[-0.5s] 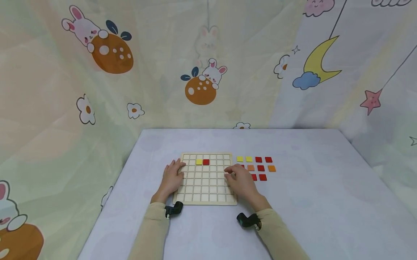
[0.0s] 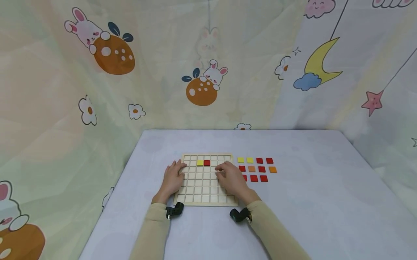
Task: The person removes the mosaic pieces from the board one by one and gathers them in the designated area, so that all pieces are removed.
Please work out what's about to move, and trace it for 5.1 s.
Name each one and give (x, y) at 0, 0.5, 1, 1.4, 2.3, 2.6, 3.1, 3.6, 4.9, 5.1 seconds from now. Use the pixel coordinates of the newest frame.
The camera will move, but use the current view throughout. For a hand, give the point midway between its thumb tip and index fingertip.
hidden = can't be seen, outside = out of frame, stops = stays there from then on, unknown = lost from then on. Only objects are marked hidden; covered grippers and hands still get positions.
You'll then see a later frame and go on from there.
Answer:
red square mosaic tile: (207, 163) (207, 163) (207, 163) (207, 163) (207, 163) (207, 163) (210, 162) (219, 163) (245, 168) (250, 169)
right hand: (217, 172) (214, 167) (211, 164) (208, 164) (208, 163) (207, 163) (210, 162) (220, 163) (246, 170) (249, 170)

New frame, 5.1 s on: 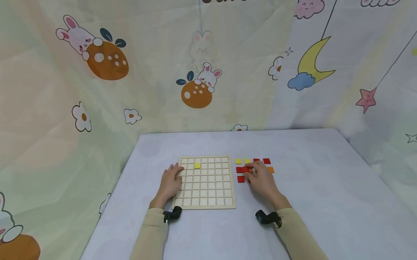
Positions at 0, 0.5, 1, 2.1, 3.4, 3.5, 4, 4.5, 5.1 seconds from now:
red square mosaic tile: (246, 170) (256, 171) (263, 171) (272, 178) stops
right hand: (246, 171) (257, 172) (266, 172) (275, 179) (275, 179) (275, 177) (261, 172) (242, 173) (219, 171)

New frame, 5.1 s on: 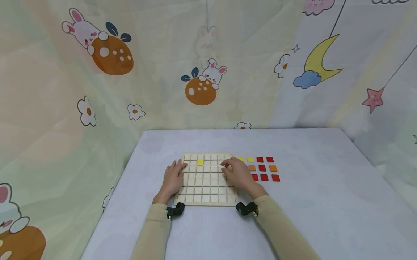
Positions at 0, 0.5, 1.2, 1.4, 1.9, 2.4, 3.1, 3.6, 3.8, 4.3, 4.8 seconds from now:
yellow square mosaic tile: (200, 162) (200, 162) (200, 162) (200, 162) (200, 163) (200, 162) (209, 163) (220, 163) (224, 165) (234, 172) (242, 178)
right hand: (223, 168) (210, 164) (202, 163) (202, 163) (201, 163) (200, 163) (209, 164) (220, 164) (225, 166) (234, 172) (243, 179)

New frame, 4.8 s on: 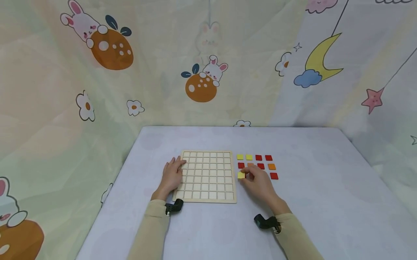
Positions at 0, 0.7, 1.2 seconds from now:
yellow square mosaic tile: (241, 176) (243, 183) (244, 185)
right hand: (242, 177) (243, 185) (244, 188)

